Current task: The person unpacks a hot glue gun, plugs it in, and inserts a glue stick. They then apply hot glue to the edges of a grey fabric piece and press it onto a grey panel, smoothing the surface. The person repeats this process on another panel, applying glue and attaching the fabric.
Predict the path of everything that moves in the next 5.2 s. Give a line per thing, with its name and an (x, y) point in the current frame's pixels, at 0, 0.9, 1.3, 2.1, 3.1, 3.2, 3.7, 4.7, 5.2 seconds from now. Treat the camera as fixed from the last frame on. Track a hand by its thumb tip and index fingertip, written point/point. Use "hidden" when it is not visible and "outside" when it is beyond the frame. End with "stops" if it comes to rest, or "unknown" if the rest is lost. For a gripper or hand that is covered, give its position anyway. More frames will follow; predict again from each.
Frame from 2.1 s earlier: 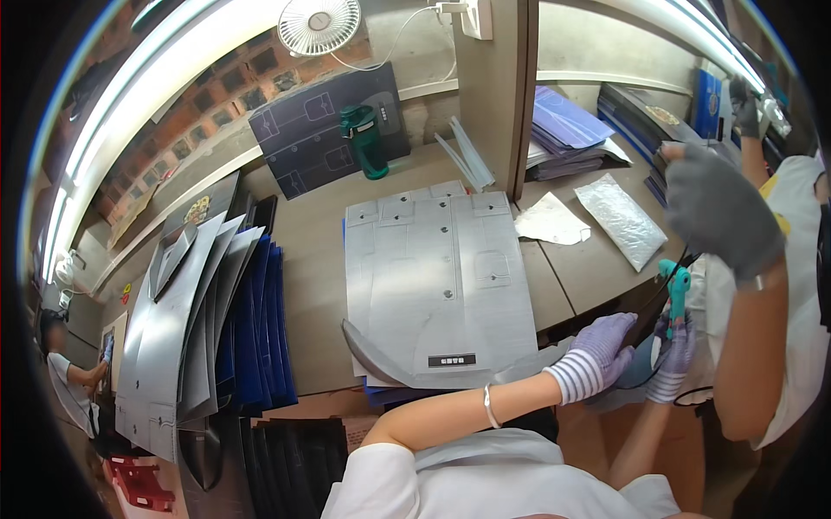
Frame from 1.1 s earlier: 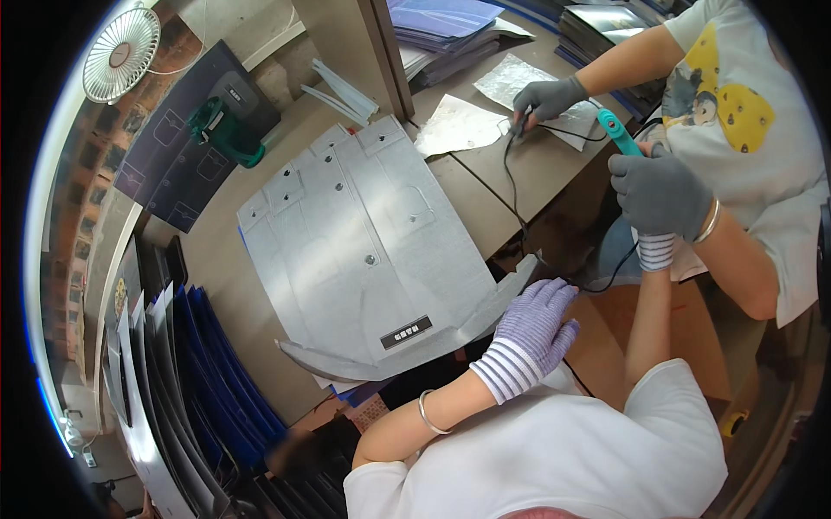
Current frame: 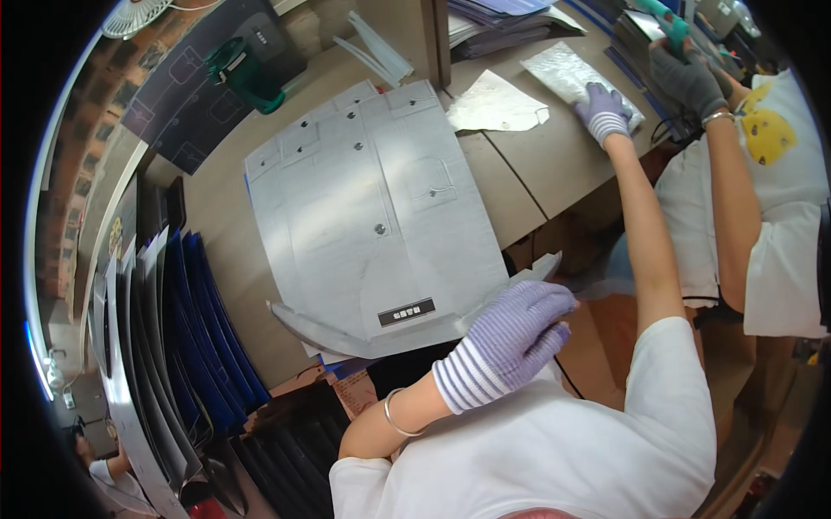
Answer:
teal hot glue gun with orange trigger and black cord: hidden hidden hidden (358, 167) (349, 143) (354, 146) (275, 165) (342, 206) (351, 200)
white padded mailer: (575, 82) (570, 154) (584, 153) (582, 120) (570, 78) (570, 78) (593, 106) outside (592, 4)
clear plastic zip bag: hidden hidden hidden (339, 188) (328, 163) (332, 168) (283, 193) (326, 236) (328, 231)
left hand: (557, 326)/(572, 297) (527, 140)/(526, 137) (579, 140)/(575, 131) (317, 191)/(316, 162) (280, 154)/(293, 152) (277, 158)/(289, 155) (277, 176)/(286, 183) (317, 237)/(307, 231) (309, 224)/(306, 228)
right hand: (577, 104)/(591, 86) (621, 166)/(631, 161) (636, 174)/(634, 166) (536, 124)/(526, 98) (392, 136)/(394, 129) (394, 144)/(398, 135) (549, 107)/(567, 97) (591, 18)/(590, 5) (615, 32)/(615, 25)

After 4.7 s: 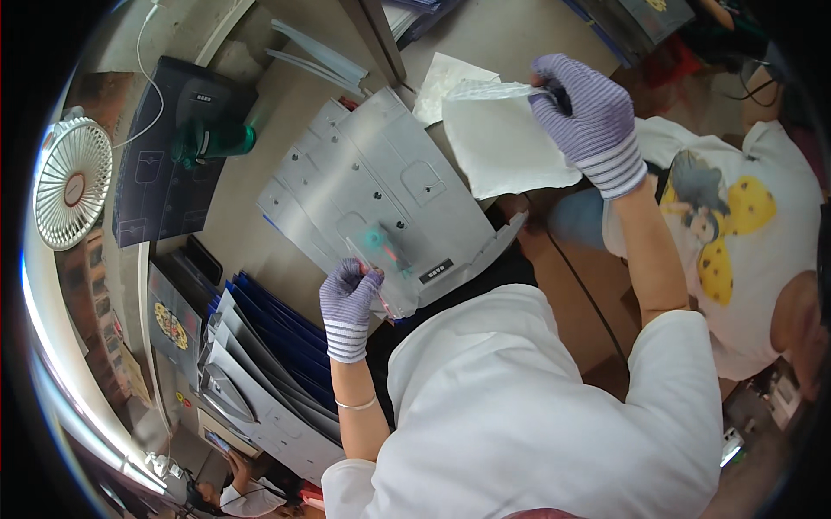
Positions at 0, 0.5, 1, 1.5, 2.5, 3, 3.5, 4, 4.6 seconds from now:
teal hot glue gun with orange trigger and black cord: (382, 247) (385, 239) (382, 240) (375, 238) (389, 219) (380, 229) (377, 251) (395, 250) (404, 252)
white padded mailer: (506, 140) (539, 78) (560, 50) (396, 56) stops
clear plastic zip bag: (382, 270) (382, 266) (383, 265) (378, 272) (373, 253) (386, 240) (382, 258) (416, 257) (425, 237)
left hand: (377, 273)/(368, 272) (368, 268)/(367, 270) (365, 266)/(368, 260) (383, 238)/(379, 244) (394, 231)/(396, 239) (426, 256)/(419, 255) (448, 267)/(441, 269) (367, 255)/(326, 234) (374, 259)/(392, 240)
right hand: (538, 90)/(538, 75) (561, 47)/(562, 38) (574, 44)/(575, 33) (383, 263)/(392, 242) (406, 234)/(398, 218) (403, 229)/(409, 225) (393, 240)/(394, 237) (402, 262)/(388, 243) (456, 108)/(447, 102)

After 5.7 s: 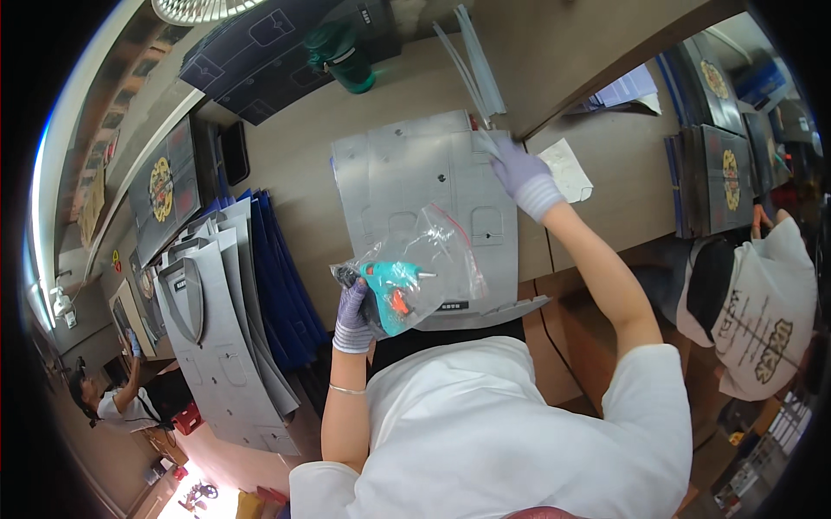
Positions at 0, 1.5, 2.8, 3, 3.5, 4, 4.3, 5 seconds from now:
teal hot glue gun with orange trigger and black cord: (390, 283) (464, 218) (497, 220) (467, 205) (392, 271) hidden hidden hidden
clear plastic zip bag: (418, 266) (393, 250) (309, 235) stops
left hand: (362, 282)/(374, 268) (327, 200)/(338, 193) (406, 228)/(434, 189) (423, 196)/(435, 178) (399, 217)/(410, 203) (396, 265)/(389, 238) (394, 264)/(385, 244) (362, 252)/(357, 241)
right hand: (496, 158)/(503, 145) (496, 216)/(482, 185) (537, 234)/(536, 186) (508, 209)/(506, 171) (493, 211)/(483, 184) (424, 258)/(413, 228) (419, 261)/(410, 237) (424, 250)/(420, 234)

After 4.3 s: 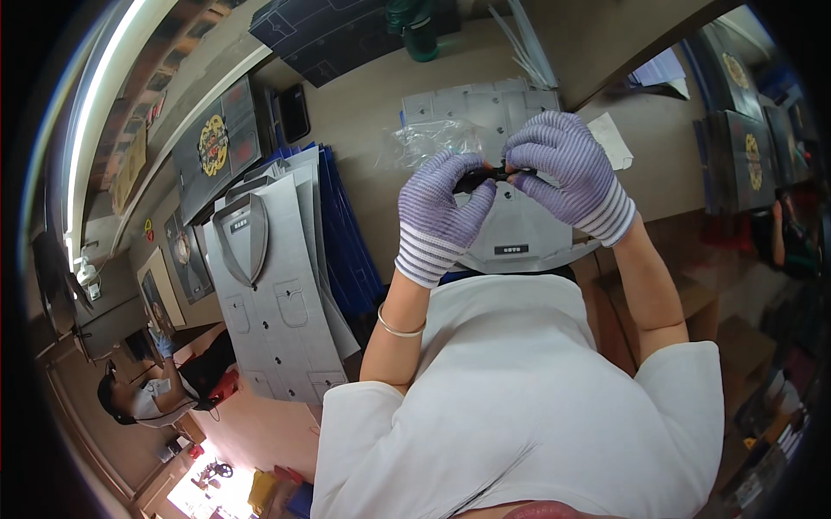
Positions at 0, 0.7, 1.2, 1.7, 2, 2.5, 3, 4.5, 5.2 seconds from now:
teal hot glue gun with orange trigger and black cord: hidden hidden hidden hidden (462, 161) (430, 187) (456, 177) (452, 192) (499, 155)
small black twist tie: (499, 173) (495, 162) (482, 171) (487, 176) (519, 144) (587, 72) hidden hidden hidden
left hand: (489, 186)/(484, 167) (464, 171)/(458, 164) (464, 176)/(458, 164) (471, 181)/(469, 167) (464, 180)/(463, 165) (398, 141)/(411, 134) (383, 128)/(410, 127) (440, 136)/(424, 117) (431, 145)/(449, 140)
right hand: (517, 177)/(512, 156) (522, 168)/(522, 152) (505, 184)/(503, 171) (513, 195)/(511, 187) (520, 157)/(520, 154) (576, 80)/(577, 66) (482, 165)/(467, 148) (491, 222)/(486, 197) (526, 153)/(512, 137)

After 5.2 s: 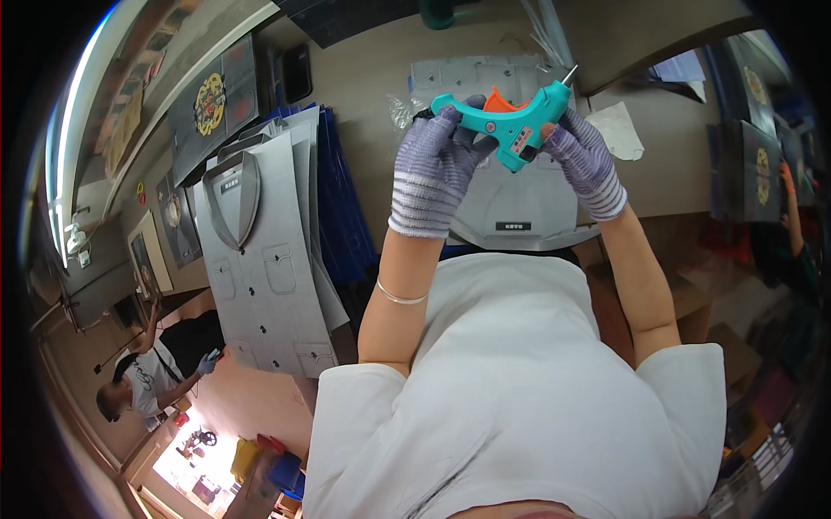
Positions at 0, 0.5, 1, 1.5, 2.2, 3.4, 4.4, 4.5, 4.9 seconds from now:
teal hot glue gun with orange trigger and black cord: (515, 126) (437, 42) (228, 133) (303, 136) (281, 121) (481, 124) (483, 136) stops
clear plastic zip bag: (404, 112) (404, 112) (404, 112) (472, 159) hidden hidden hidden hidden hidden
left hand: (445, 108)/(464, 104) (475, 90)/(448, 53) (269, 142)/(283, 138) (345, 146)/(347, 150) (356, 130)/(373, 127) (464, 151)/(456, 130) outside outside outside
right hand: (545, 127)/(530, 110) (584, 33)/(492, 34) (507, 162)/(511, 149) (516, 155)/(513, 150) unknown

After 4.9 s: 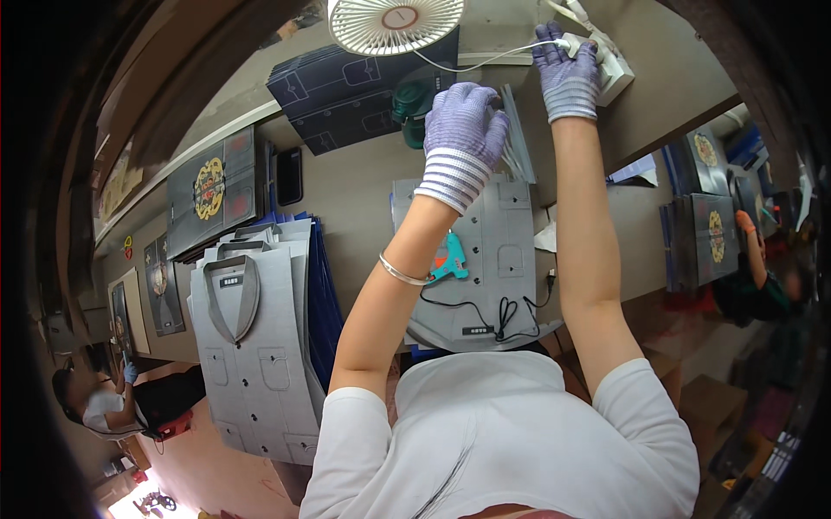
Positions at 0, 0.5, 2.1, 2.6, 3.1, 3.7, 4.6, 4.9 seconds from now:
teal hot glue gun with orange trigger and black cord: (453, 258) (453, 258) (575, 247) (668, 270) (651, 259) (654, 252) (654, 250) (646, 252)
left hand: (497, 115)/(492, 98) (439, 161)/(436, 147) (523, 262)/(509, 247) (569, 263)/(559, 246) (614, 143)/(596, 127) (616, 150)/(596, 140) (619, 153)/(598, 149) (621, 147)/(607, 138)
right hand: (595, 45)/(564, 31) (602, 46)/(577, 28) (695, 196)/(690, 183) (658, 110)/(657, 95) (615, 100)/(609, 88) (609, 99)/(602, 88) stops

